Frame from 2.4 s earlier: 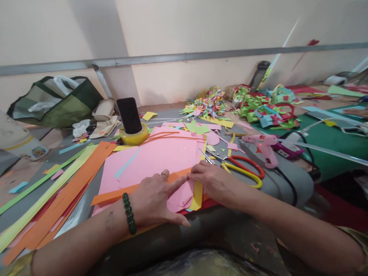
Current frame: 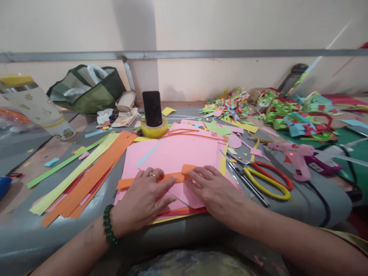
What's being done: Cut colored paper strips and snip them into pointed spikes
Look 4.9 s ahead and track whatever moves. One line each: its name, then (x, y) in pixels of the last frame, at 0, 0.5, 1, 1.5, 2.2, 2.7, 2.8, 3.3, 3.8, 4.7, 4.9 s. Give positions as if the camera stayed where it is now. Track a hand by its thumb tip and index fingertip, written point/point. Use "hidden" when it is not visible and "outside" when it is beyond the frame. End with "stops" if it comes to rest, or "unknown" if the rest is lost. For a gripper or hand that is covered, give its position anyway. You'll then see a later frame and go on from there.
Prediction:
left hand: (177, 201)/(178, 184) (174, 198)/(178, 181) (158, 203)/(163, 186) (148, 200)/(155, 186) (147, 192)/(145, 183) (166, 179)/(162, 186) (163, 179)/(158, 187) (153, 181)/(149, 187) (155, 185)/(170, 178) (139, 193)/(157, 187) (144, 190)/(149, 184)
right hand: (195, 191)/(186, 185) (197, 194)/(184, 185) (193, 194)/(187, 190) (190, 194)/(181, 189) (192, 193)/(182, 188) (191, 193)/(179, 188) (191, 193)/(180, 189) stops

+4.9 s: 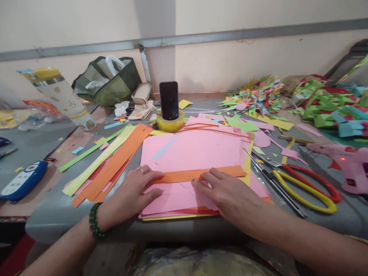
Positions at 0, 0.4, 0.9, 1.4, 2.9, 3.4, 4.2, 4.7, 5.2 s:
wide orange paper strip: (190, 176) (189, 175) (190, 175) (190, 175) (190, 175) (192, 175) (181, 175) (185, 176) (176, 181)
left hand: (161, 186)/(165, 179) (164, 176)/(159, 184) (154, 178)/(147, 184) (145, 178)/(138, 187) (140, 200)/(142, 175) (170, 213)/(153, 181) (197, 218)/(184, 179) (199, 218)/(182, 179) (223, 225)/(204, 179)
right hand: (209, 193)/(199, 189) (212, 193)/(199, 189) (212, 192)/(199, 189) (215, 192)/(199, 188) (209, 191)/(198, 192) (205, 189)/(199, 193) (223, 191)/(211, 184) (255, 179)/(235, 166) (234, 185)/(220, 180)

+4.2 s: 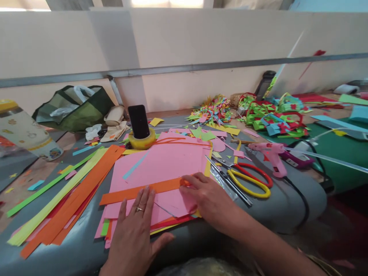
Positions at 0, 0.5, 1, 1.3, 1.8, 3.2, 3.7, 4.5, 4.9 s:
wide orange paper strip: (151, 189) (155, 188) (147, 195) (146, 195) (145, 196) (147, 195) (148, 195) (153, 196) (159, 196)
black-handled slim scissors: (228, 182) (228, 182) (228, 182) (228, 182) (219, 180) (220, 198) (223, 203) (219, 202) (226, 200)
left hand: (169, 228)/(155, 192) (170, 228)/(154, 192) (191, 228)/(174, 188) (190, 228)/(173, 188) (189, 230)/(173, 189) (204, 236)/(192, 192) (204, 239)/(191, 192) (216, 250)/(192, 193) (222, 242)/(198, 191)
right hand: (189, 195)/(179, 191) (211, 179)/(197, 170) (198, 188)/(187, 186) (216, 183)/(203, 181) (222, 182)/(217, 181) (236, 204)/(231, 206) (237, 209)/(233, 210) (235, 209)/(232, 212) (236, 205)/(233, 206)

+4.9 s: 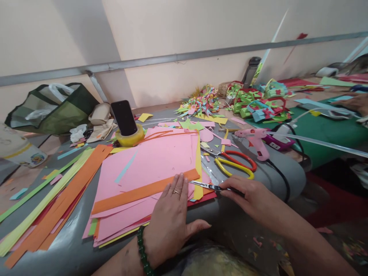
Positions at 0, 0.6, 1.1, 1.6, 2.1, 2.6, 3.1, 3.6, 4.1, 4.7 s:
wide orange paper strip: (147, 190) (146, 189) (146, 191) (146, 190) (146, 195) (139, 201) (138, 199) (140, 199) (148, 193) (151, 189)
black-handled slim scissors: (213, 187) (208, 188) (207, 189) (203, 188) (200, 189) (196, 184) (202, 201) (191, 207) (199, 205) (200, 205)
left hand: (209, 226)/(187, 181) (198, 226)/(177, 181) (188, 227)/(171, 182) (184, 232)/(169, 185) (180, 228)/(168, 188) (175, 232)/(162, 194) (173, 227)/(162, 193) (174, 226)/(165, 193) (184, 220)/(171, 187) (182, 226)/(168, 186)
right hand: (222, 191)/(219, 192) (219, 190)/(216, 193) (216, 191)/(211, 193) (215, 191)/(212, 195) (216, 192)/(215, 196) (216, 181)/(213, 188) (215, 208)/(212, 206) (204, 216)/(202, 219) (208, 211)/(205, 213) (210, 210)/(207, 213)

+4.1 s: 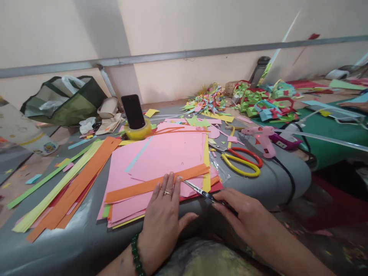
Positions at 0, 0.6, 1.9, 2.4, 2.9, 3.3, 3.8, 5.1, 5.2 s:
wide orange paper strip: (158, 183) (161, 180) (168, 175) (168, 175) (167, 176) stops
black-handled slim scissors: (207, 195) (209, 195) (203, 188) (194, 190) (193, 190) (188, 193) (181, 193) (156, 200) (153, 201)
left hand: (192, 209)/(180, 179) (189, 215)/(177, 178) (188, 217)/(172, 177) (189, 216)/(172, 176) (177, 224)/(162, 181) (178, 225)/(162, 181) (163, 227)/(148, 184) (151, 229)/(130, 186) (151, 228)/(130, 186)
right hand: (215, 202)/(212, 203) (218, 201)/(214, 204) (215, 193)/(211, 196) (206, 195)/(204, 200) (205, 195)/(203, 199) (198, 198)/(196, 204) (192, 197)/(189, 201) (165, 204)/(167, 211) (161, 205)/(163, 211)

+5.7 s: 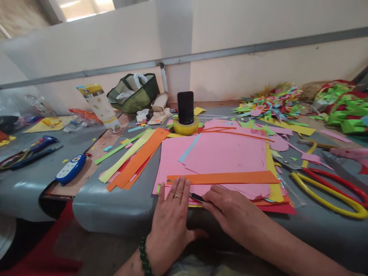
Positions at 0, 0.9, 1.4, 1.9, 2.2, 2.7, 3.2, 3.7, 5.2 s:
wide orange paper strip: (220, 179) (228, 186) (231, 186) (231, 186) (226, 181) (225, 186) (229, 182) (222, 182) (245, 165)
black-handled slim scissors: (197, 198) (289, 169) (265, 165) (265, 165) (265, 165) (265, 165) (265, 165) (265, 165) hidden
thin orange paper sliver: hidden hidden (224, 161) (227, 136) stops
left hand: (206, 227)/(191, 182) (189, 185)/(189, 190) (201, 163)/(201, 167) (201, 137)/(198, 138) (216, 164)/(212, 158) (207, 196)/(204, 173) (194, 191)/(196, 185) (192, 191)/(190, 185) (240, 176)/(233, 166)
right hand: (208, 201)/(206, 208) (305, 177)/(294, 173) (245, 180)/(230, 164) (254, 143)/(248, 138) (241, 186)/(235, 181) (239, 194)/(232, 179) (250, 191)/(240, 188) (237, 196)/(231, 180) (237, 164)/(236, 169)

